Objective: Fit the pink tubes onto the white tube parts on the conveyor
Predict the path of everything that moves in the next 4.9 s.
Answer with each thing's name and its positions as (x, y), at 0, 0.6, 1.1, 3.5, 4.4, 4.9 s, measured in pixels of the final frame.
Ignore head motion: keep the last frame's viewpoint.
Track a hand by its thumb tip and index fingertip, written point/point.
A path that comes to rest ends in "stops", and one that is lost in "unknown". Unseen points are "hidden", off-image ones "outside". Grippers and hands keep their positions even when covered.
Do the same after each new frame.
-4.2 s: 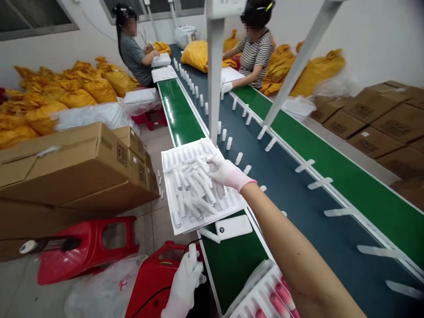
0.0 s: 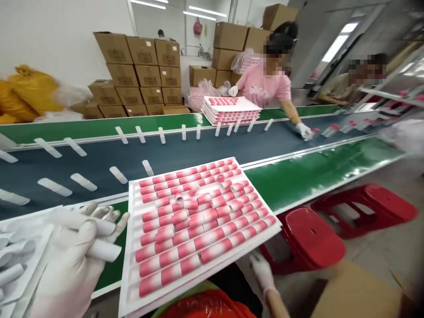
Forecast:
white tube part: hidden (163, 180) (179, 178) (217, 145) stops
pink tube: hidden hidden (193, 164) (219, 138) stops
white tube part: hidden hidden (145, 167) (155, 147) (173, 129) (210, 142)
pink tube: hidden hidden hidden hidden (188, 153) (216, 141)

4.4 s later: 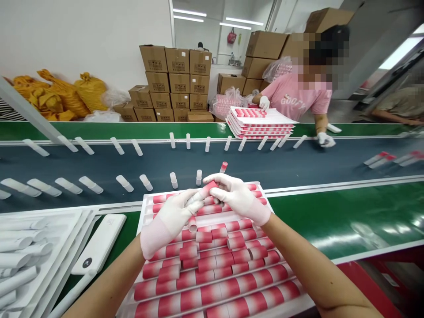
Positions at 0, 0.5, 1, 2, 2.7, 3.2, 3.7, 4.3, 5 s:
white tube part: (198, 196) (236, 168) (253, 176) stops
pink tube: (210, 187) (240, 160) (271, 168) stops
white tube part: (199, 178) (199, 178) (210, 159) (222, 187) (213, 159) (238, 169) stops
pink tube: hidden hidden hidden (233, 179) (220, 151) (242, 162) stops
white tube part: (174, 180) (174, 180) (174, 180) (174, 180) (174, 180) (198, 171) (240, 208) (228, 204) (225, 198)
pink tube: hidden hidden hidden hidden hidden hidden (293, 214) (258, 199) (241, 190)
left hand: (207, 197)/(205, 200) (199, 180)/(190, 165) (208, 163)/(207, 165) (218, 194)/(214, 200) (199, 179)/(191, 159) (198, 166)/(197, 170) (228, 203)/(226, 209) (220, 204)/(221, 199) (223, 206)/(220, 215)
right hand: (211, 190)/(205, 183) (237, 163)/(236, 165) (237, 194)/(239, 190) (218, 185)/(216, 184) (216, 158)/(217, 161) (245, 185)/(240, 183) (256, 206)/(246, 195) (240, 195)/(231, 183) (229, 200)/(220, 194)

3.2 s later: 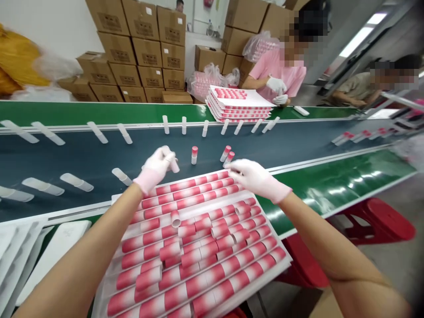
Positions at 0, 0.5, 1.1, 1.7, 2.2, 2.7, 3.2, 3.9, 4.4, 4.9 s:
white tube part: (172, 163) (217, 209) (206, 208) (202, 205) (217, 162) (230, 163) stops
pink tube: hidden hidden (251, 217) (224, 201) (222, 152) (234, 155) stops
white tube part: (118, 177) (118, 177) (118, 177) (118, 177) (149, 172) (179, 167) (197, 180) (200, 193) (193, 157) (203, 163)
pink tube: hidden hidden hidden hidden hidden hidden (241, 173) (216, 184) (205, 148) (227, 152)
white tube part: (123, 178) (123, 178) (123, 178) (123, 178) (123, 178) (123, 178) (123, 178) (123, 178) (123, 178) (154, 185)
left hand: (175, 156)/(175, 160) (210, 196)/(208, 202) (201, 198)/(203, 191) (205, 200)/(203, 209) (179, 170)/(166, 151) (185, 170)/(181, 170) (204, 183)/(200, 181) (206, 195)/(197, 198) (179, 180)/(169, 156) unknown
right hand: (227, 172)/(223, 170) (239, 195)/(229, 185) (222, 186)/(212, 173) (211, 193)/(201, 187) (216, 154)/(218, 156) (244, 188)/(237, 185) (239, 178)/(232, 169) (216, 184)/(205, 178) (198, 156)/(199, 157) (218, 184)/(213, 171)

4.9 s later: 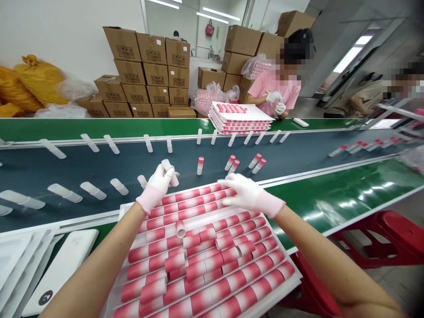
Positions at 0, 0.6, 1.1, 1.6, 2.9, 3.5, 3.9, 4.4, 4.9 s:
white tube part: (174, 194) (217, 210) (208, 216) (219, 167) (232, 175) stops
pink tube: hidden (226, 191) (218, 203) (226, 158) (237, 167) stops
white tube part: (142, 182) (142, 182) (142, 182) hidden (202, 171) (218, 214) (197, 234) (192, 169) (190, 178)
pink tube: hidden hidden hidden hidden (255, 178) (235, 201) (213, 219) (201, 191) (193, 170)
white tube part: (119, 186) (119, 186) (119, 186) (119, 186) (119, 186) (119, 186) (119, 186) (119, 186) (102, 221)
right hand: (221, 194)/(216, 181) (224, 187)/(215, 174) (220, 203)/(210, 190) (220, 163)/(218, 160) (249, 179)/(248, 174) (231, 203)/(221, 192) (206, 219)/(198, 214) (194, 164)/(195, 164) (181, 230)/(176, 235)

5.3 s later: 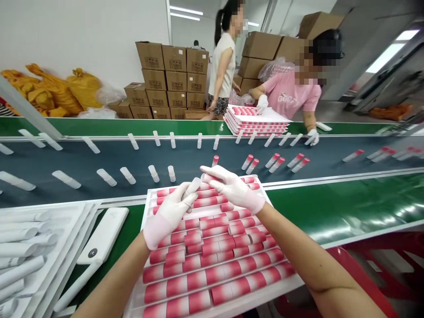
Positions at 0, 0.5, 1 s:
white tube part: (191, 188) (173, 191) (179, 197)
pink tube: (208, 178) (206, 177) (197, 191)
left hand: (197, 191)/(199, 190) (190, 194)/(194, 186) (203, 200)/(200, 203)
right hand: (211, 181)/(201, 169) (205, 183)/(198, 169) (196, 196)/(191, 190)

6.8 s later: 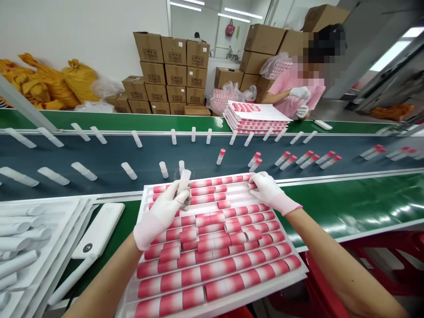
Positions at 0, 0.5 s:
white tube part: (184, 181) (195, 192)
pink tube: (252, 179) (211, 182)
left hand: (189, 189)/(192, 186) (201, 199)/(202, 187)
right hand: (253, 188)/(250, 187) (209, 183)/(203, 179)

